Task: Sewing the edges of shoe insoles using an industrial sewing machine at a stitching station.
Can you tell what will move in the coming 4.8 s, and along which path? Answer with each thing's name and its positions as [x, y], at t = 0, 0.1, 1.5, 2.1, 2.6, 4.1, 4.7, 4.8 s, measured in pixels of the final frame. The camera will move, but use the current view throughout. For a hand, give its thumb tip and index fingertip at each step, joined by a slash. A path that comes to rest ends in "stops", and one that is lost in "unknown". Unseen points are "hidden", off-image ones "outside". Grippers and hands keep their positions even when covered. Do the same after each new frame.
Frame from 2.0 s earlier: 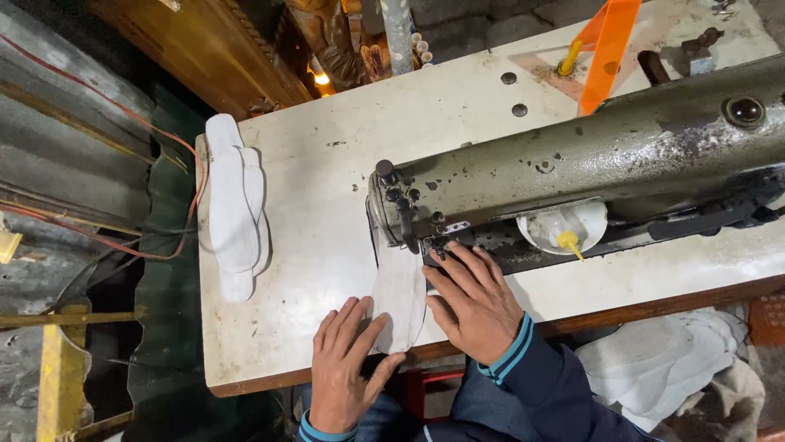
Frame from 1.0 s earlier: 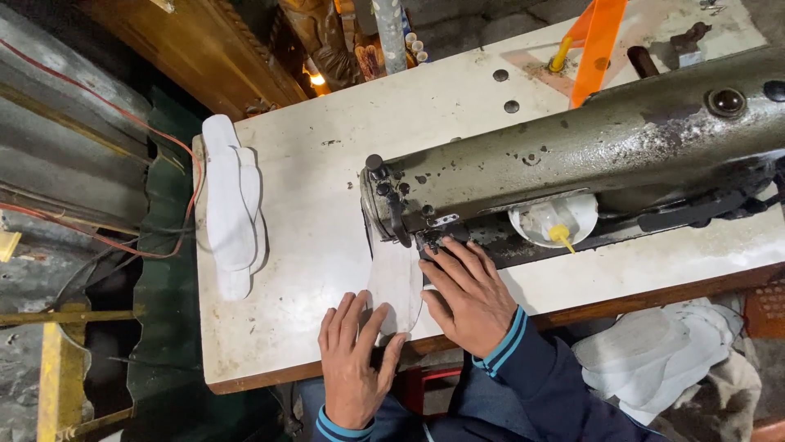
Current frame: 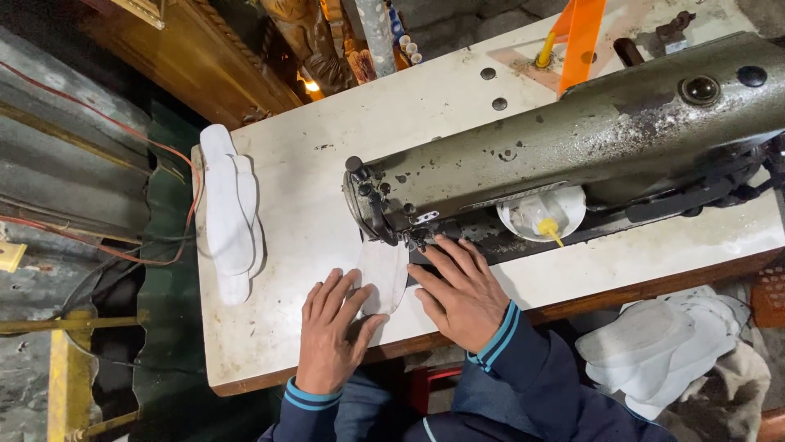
white fabric insole: [384, 257] [384, 257] [383, 252] [380, 249] [380, 246] [355, 225] [348, 227] [345, 229]
left hand: [381, 318]/[370, 289] [381, 317]/[370, 287] [386, 302]/[374, 277] [355, 243]/[362, 221] [370, 241]/[366, 217] [366, 237]/[349, 211] [360, 247]/[342, 219] [359, 254]/[340, 225]

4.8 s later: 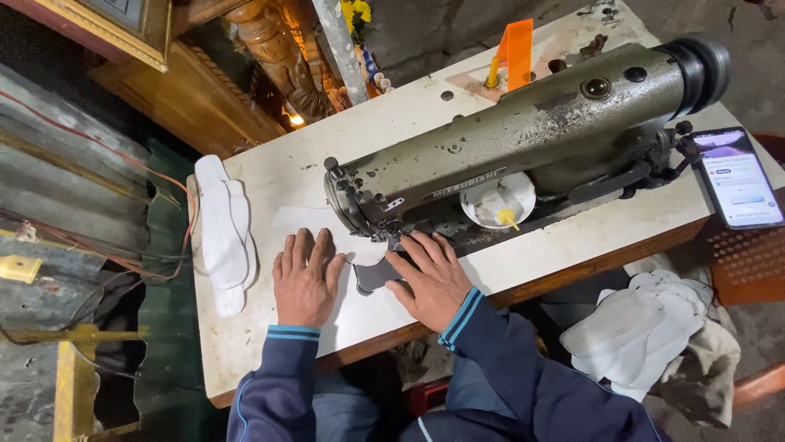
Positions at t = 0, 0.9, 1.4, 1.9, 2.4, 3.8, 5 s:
white fabric insole: [329, 235] [327, 261] [338, 274] [346, 288] [362, 297] [377, 280] [380, 272]
left hand: [343, 256]/[325, 233] [344, 299]/[325, 275] [350, 320]/[322, 295] [361, 350]/[339, 328] [381, 368]/[366, 343] [406, 345]/[385, 315] [412, 324]/[382, 290]
right hand: [390, 285]/[389, 257] [389, 285]/[387, 253] [389, 285]/[387, 253] [388, 285]/[386, 253] [393, 286]/[388, 253] [402, 276]/[390, 256] [409, 276]/[394, 257]

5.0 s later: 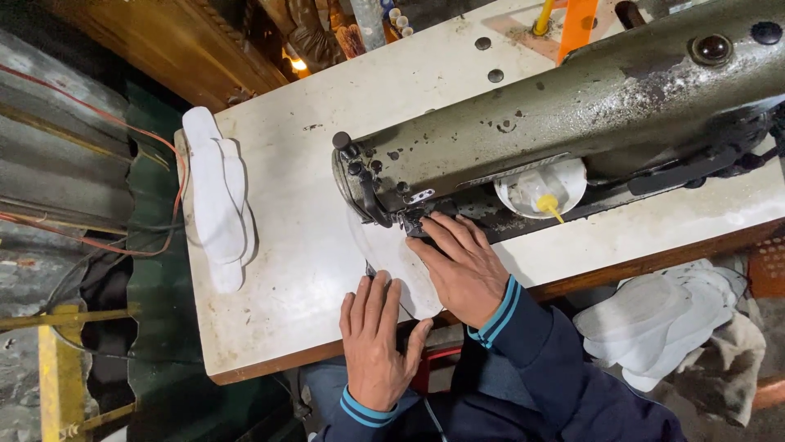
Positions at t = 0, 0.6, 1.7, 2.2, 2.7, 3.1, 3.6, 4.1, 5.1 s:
white fabric insole: [395, 260] [395, 254] [395, 246] [391, 241] [395, 237] [389, 238] [391, 231] [384, 225] [375, 181]
white fabric insole: [628, 307] [628, 307] [628, 307] [628, 307] [628, 307] [654, 308] [653, 305] [642, 307] [705, 371]
left hand: [429, 321]/[398, 283] [428, 317]/[396, 275] [415, 302]/[381, 247] [414, 297]/[380, 238] [407, 292]/[380, 231] [399, 284]/[371, 231] [402, 272]/[373, 222] [392, 263]/[368, 209] [363, 223]/[364, 194]
right hand: [427, 265]/[411, 242] [427, 265]/[411, 239] [427, 266]/[411, 241] [432, 279]/[421, 261] [589, 348]/[596, 330] [612, 336]/[628, 311] [606, 333]/[619, 307] [592, 330]/[602, 309] [739, 323]/[750, 328]

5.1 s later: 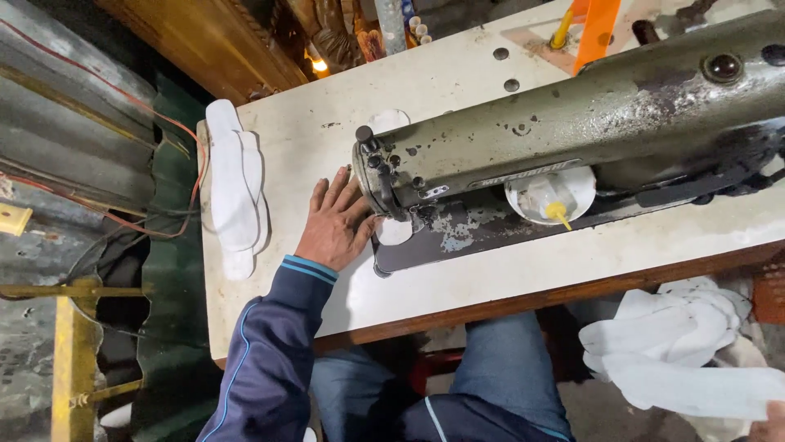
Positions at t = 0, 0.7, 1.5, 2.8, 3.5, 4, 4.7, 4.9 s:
white fabric insole: [391, 179] [383, 173] [372, 166] [305, 197] [209, 167] [227, 196] stops
white fabric insole: [705, 390] [417, 385] [393, 296] [395, 278] [388, 259] [350, 253] [342, 235] [341, 232]
left hand: [377, 219]/[380, 191] [377, 211]/[374, 181] [379, 209]/[369, 173] [327, 235]/[301, 220] [219, 222]/[199, 198] [288, 279]/[270, 259] [284, 281]/[270, 268] [285, 280]/[270, 268]
right hand: [741, 344]/[752, 350] [488, 404]/[451, 357] [456, 374]/[437, 337] [419, 339]/[419, 292] [417, 310]/[416, 271] [412, 302]/[413, 269] [419, 293]/[427, 265] [420, 288]/[429, 265]

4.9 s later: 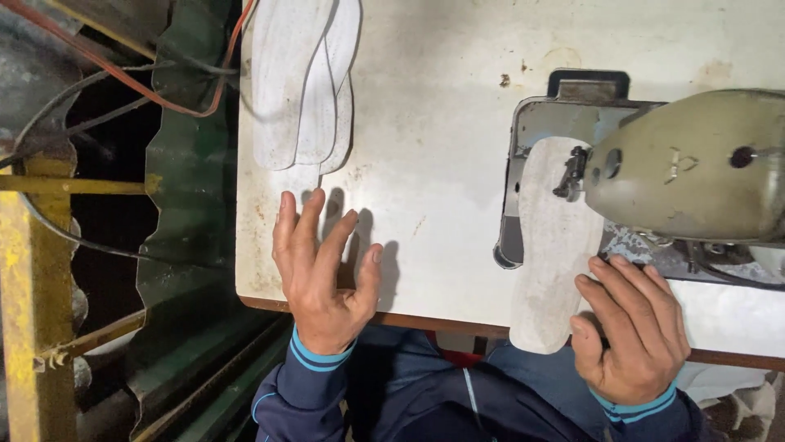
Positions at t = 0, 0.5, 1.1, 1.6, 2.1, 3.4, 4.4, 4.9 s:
white fabric insole: [556, 243] [560, 246] [582, 255] [587, 254] [585, 241] [582, 229] [584, 221] [586, 215]
left hand: [376, 244]/[355, 218] [419, 265]/[400, 226] [548, 362]/[552, 299] [545, 347]/[552, 286] [520, 243]/[545, 204] [551, 216]/[545, 170] [545, 187]/[570, 139] [550, 191]/[563, 138]
right hand: [577, 320]/[580, 280] [574, 338]/[584, 292] [588, 328]/[597, 284] [584, 333]/[602, 284] [589, 324]/[608, 274] [586, 325]/[603, 282] [580, 308]/[614, 259] [583, 306]/[618, 250]

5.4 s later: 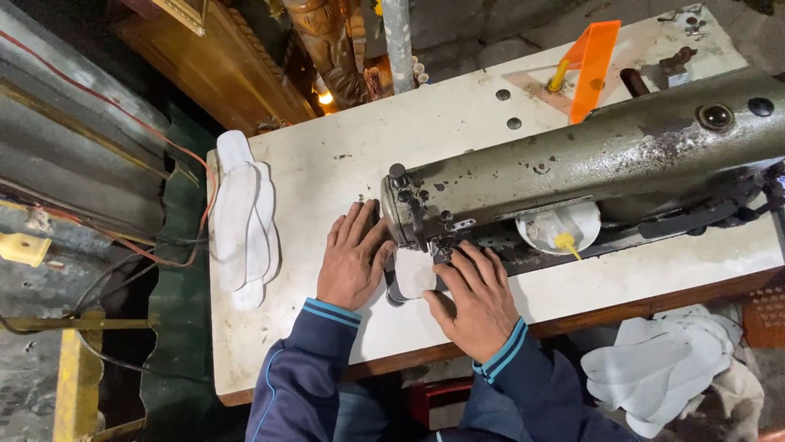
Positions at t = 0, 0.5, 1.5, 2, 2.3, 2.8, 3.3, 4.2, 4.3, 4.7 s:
white fabric insole: [411, 254] [411, 256] [408, 251] [404, 247] [403, 247] [380, 220] [364, 222] [360, 278] [365, 294] [397, 314]
left hand: [395, 245]/[392, 219] [394, 245]/[393, 223] [387, 228]/[389, 204] [384, 225]/[384, 199] [380, 224]/[379, 198] [377, 227]/[370, 203] [364, 245]/[355, 218] [373, 330]/[353, 305] [382, 350]/[354, 320] [420, 388]/[403, 359]

